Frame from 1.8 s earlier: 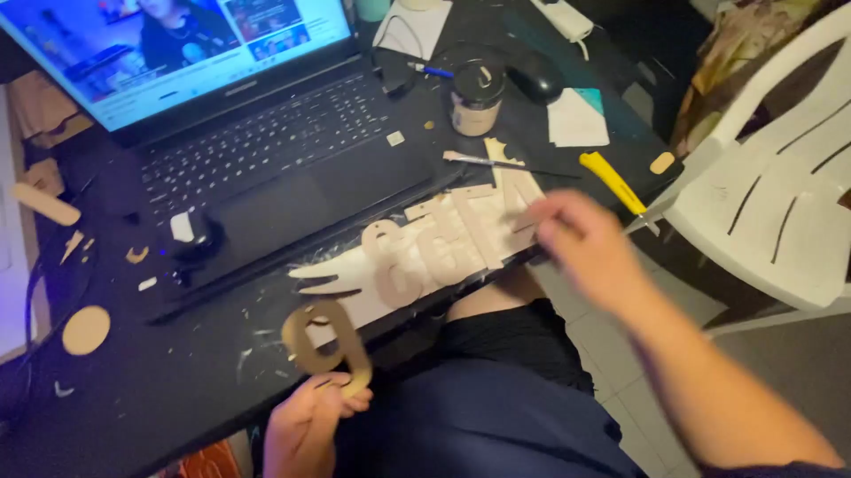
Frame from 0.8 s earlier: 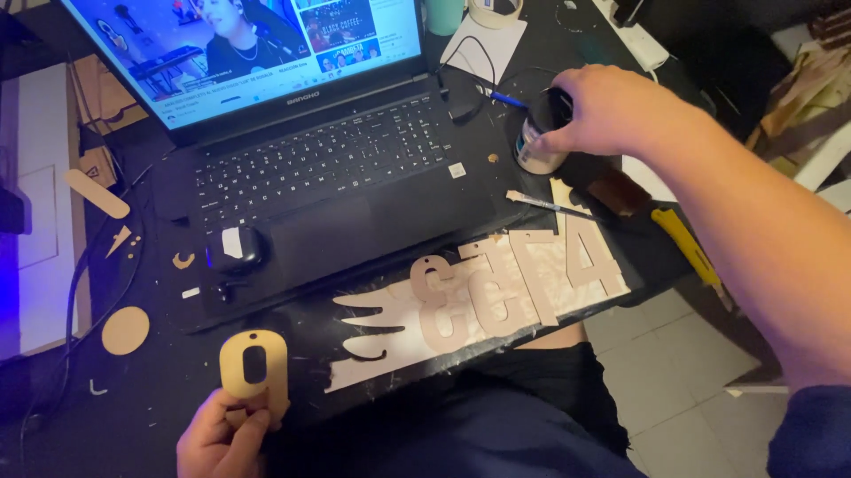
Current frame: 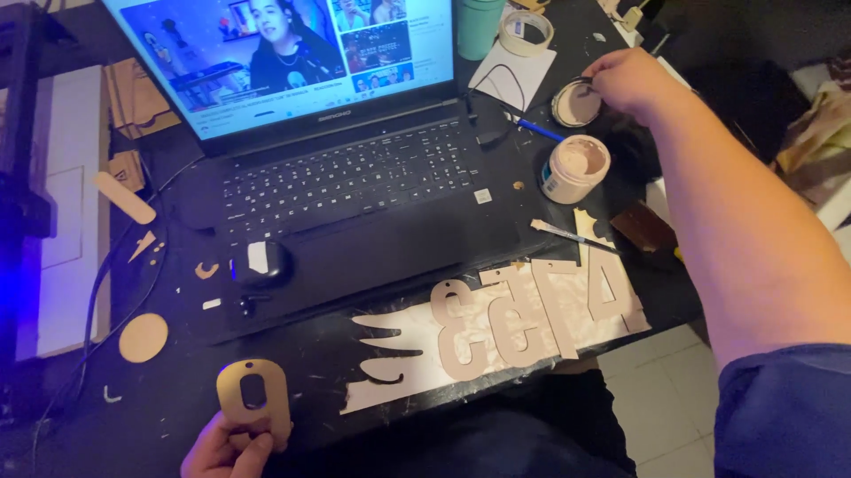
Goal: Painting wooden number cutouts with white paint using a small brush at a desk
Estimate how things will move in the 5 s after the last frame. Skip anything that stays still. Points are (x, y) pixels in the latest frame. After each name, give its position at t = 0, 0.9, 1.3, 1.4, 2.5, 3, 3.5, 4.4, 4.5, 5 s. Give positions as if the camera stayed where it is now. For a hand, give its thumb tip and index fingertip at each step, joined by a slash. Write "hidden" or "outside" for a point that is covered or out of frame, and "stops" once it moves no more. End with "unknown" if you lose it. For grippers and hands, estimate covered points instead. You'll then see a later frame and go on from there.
wooden number 9 cutout: (255, 404) (263, 393) (311, 387) (340, 377) (361, 366) (341, 381) stops
black-handled paintbrush: (580, 238) (596, 238) (668, 197) (712, 211) hidden hidden hidden (824, 364) (832, 369) (809, 366)
black paint jar lid: (577, 104) (561, 118) stops
painted number 3 cutout: (460, 329) (460, 329) (460, 329) (460, 329) (460, 329) (457, 328) (486, 363) (485, 401) (510, 406) (474, 332)
left hand: (268, 433)/(263, 407) (277, 429)/(266, 408) (329, 431)/(303, 378) (356, 425)/(319, 351) (371, 382)/(352, 334) (473, 401)/(477, 314) (488, 411)/(509, 358) (446, 460)/(458, 317) (520, 462)/(508, 369) (475, 390)/(485, 317)
right hand: (605, 85)/(580, 86) (591, 253)/(592, 235) (667, 208)/(663, 177) (716, 207)/(700, 213) (745, 280)/(711, 260) unknown

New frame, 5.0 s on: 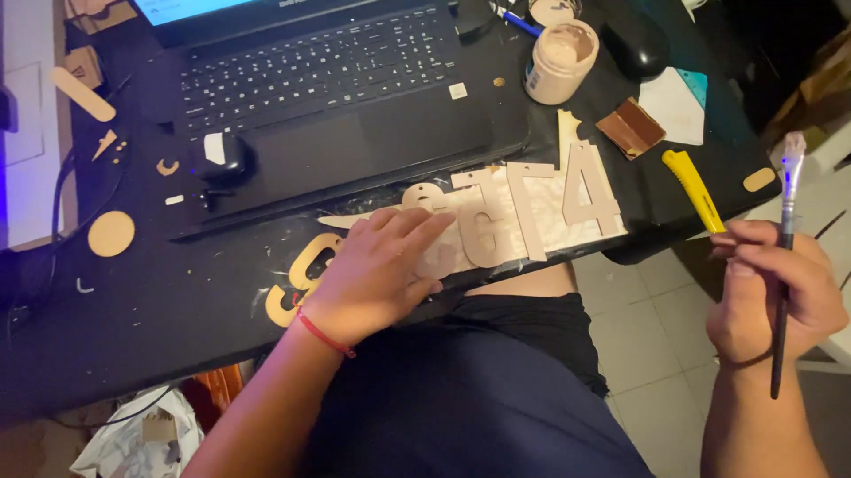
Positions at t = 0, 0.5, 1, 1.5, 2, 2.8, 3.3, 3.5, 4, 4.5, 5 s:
wooden number 9 cutout: (303, 276) (303, 276) (303, 276) (303, 276) (303, 276) (405, 254) (312, 256) (317, 269) (313, 288) (319, 275) (366, 243)
black-handled paintbrush: (783, 263) (736, 259) (645, 256) (591, 263) (482, 262) (483, 235) outside outside (611, 17) outside (509, 171)
left hand: (440, 291)/(450, 217) (500, 266)/(490, 189) (501, 277)/(497, 195) (403, 294)/(388, 223) (300, 333)/(274, 258) (392, 294)/(390, 274) (305, 289)/(303, 271) (310, 303)/(313, 286) (315, 325)/(314, 303) (310, 300)/(314, 285) (339, 295)/(350, 281)
right hand: (739, 256)/(741, 249) (697, 257)/(697, 249) (621, 250)/(616, 257) (566, 261)/(568, 266) (464, 282)/(466, 278) (438, 238)/(467, 233) outside (608, 5)/(619, 5) (579, 33)/(595, 30) outside (533, 152)/(538, 160)

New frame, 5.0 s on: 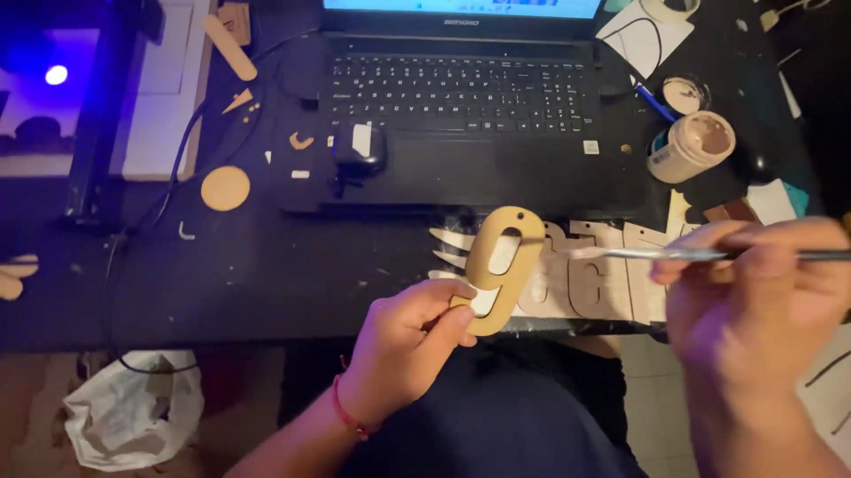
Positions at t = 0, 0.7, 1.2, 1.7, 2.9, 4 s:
wooden number 9 cutout: (500, 270) (507, 314) (503, 303) (494, 296) (482, 284) (483, 285)
black-handled paintbrush: (718, 255) (732, 374) (705, 392) (682, 443) (603, 472) (663, 471)
left hand: (465, 313)/(474, 301) (469, 367)/(478, 346) (463, 357)/(473, 334) (457, 351)/(467, 333) (455, 336)/(462, 323) (458, 340)/(462, 325)
right hand: (770, 249)/(748, 252) (707, 364)/(694, 338) (672, 380)/(678, 363) (626, 408)/(634, 394) (571, 475)/(590, 453) (581, 419)/(591, 405)

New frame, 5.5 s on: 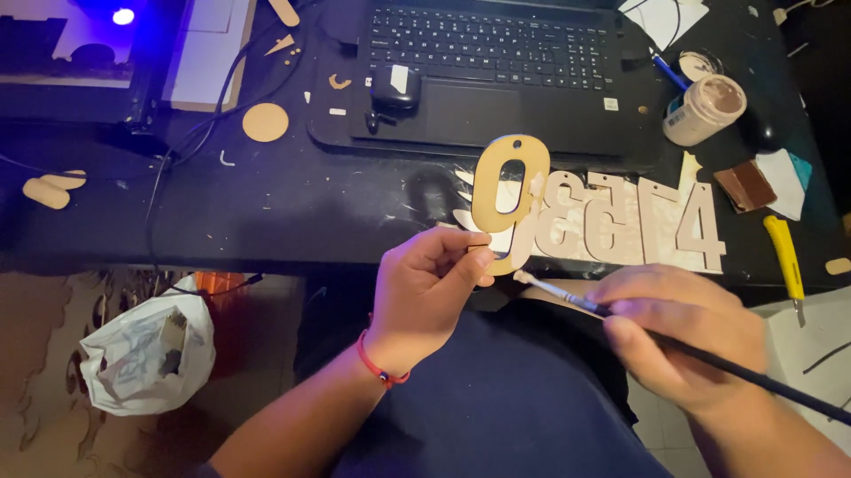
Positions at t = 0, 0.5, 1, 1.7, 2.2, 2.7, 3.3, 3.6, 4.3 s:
wooden number 9 cutout: (509, 203) (509, 203) (510, 203) (501, 209) (520, 213) (521, 213) (515, 209) (516, 207) (522, 217)
black-handled paintbrush: (678, 345) (679, 336) (672, 351) (747, 326) (727, 233) (731, 185) (722, 206) (643, 288) (721, 272)
right hand: (615, 319)/(622, 311) (616, 310)/(625, 304) (595, 315)/(606, 310) (685, 323)/(675, 303) (637, 226)/(647, 220) (638, 187)/(650, 179) (634, 200)/(635, 180) (596, 299)/(592, 251) (655, 277)/(640, 241)

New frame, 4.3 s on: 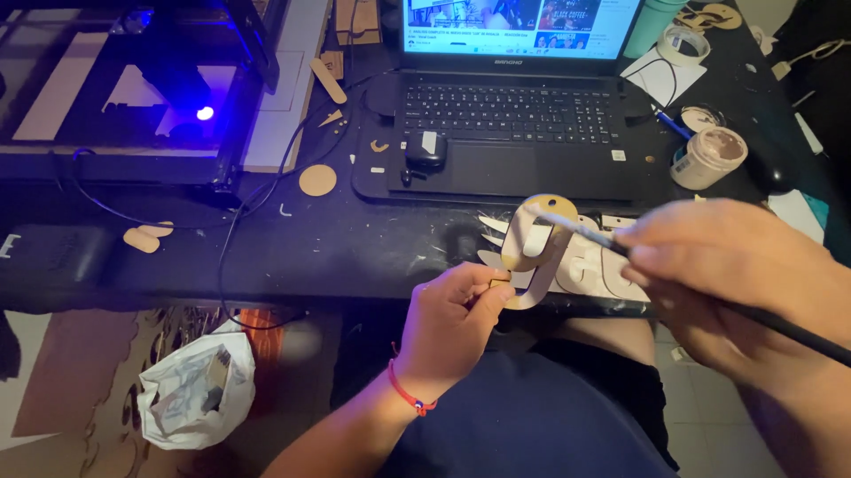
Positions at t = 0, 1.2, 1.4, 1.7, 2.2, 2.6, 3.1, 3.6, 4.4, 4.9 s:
black-handled paintbrush: (691, 281) (704, 310) (725, 262) (706, 275) (737, 248) (627, 351) (624, 373) (642, 377) (647, 367) (651, 365)
left hand: (503, 289)/(507, 286) (499, 291)/(506, 289) (496, 289)/(506, 290) (497, 290)/(504, 292) (493, 290)/(500, 291) (495, 291)/(500, 289) (490, 289)/(496, 288) (487, 287)/(494, 285) (492, 291)/(474, 260) (491, 295)/(471, 270)
right hand: (642, 288)/(625, 259) (621, 275)/(610, 259) (657, 257)/(660, 240) (632, 246)/(630, 235) (702, 246)/(709, 242) (596, 333)/(580, 311) (591, 345)/(575, 325) (608, 353)/(589, 337) (599, 346)/(577, 319) (605, 351)/(585, 330)

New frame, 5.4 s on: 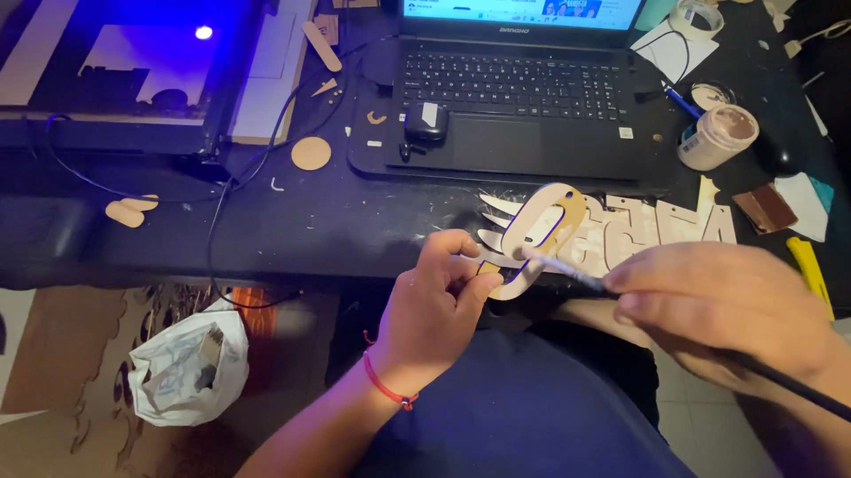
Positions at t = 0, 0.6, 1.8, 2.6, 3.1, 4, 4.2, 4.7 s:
black-handled paintbrush: (691, 332) (668, 345) (708, 339) (737, 327) (723, 313) (709, 331) (710, 323) (670, 378)
left hand: (489, 278)/(472, 256) (491, 279)/(473, 261) (492, 276)/(482, 262) (487, 272)/(480, 257) (487, 275)/(485, 260) (485, 278)/(487, 271) (482, 277)/(485, 269) (489, 275)/(487, 282)
right hand: (621, 320)/(620, 307) (597, 327)/(587, 312) (608, 308)/(619, 305) (683, 333)/(707, 313) (648, 302)/(667, 286) (621, 306)/(638, 292) (651, 317)/(677, 305) (621, 354)/(655, 350)

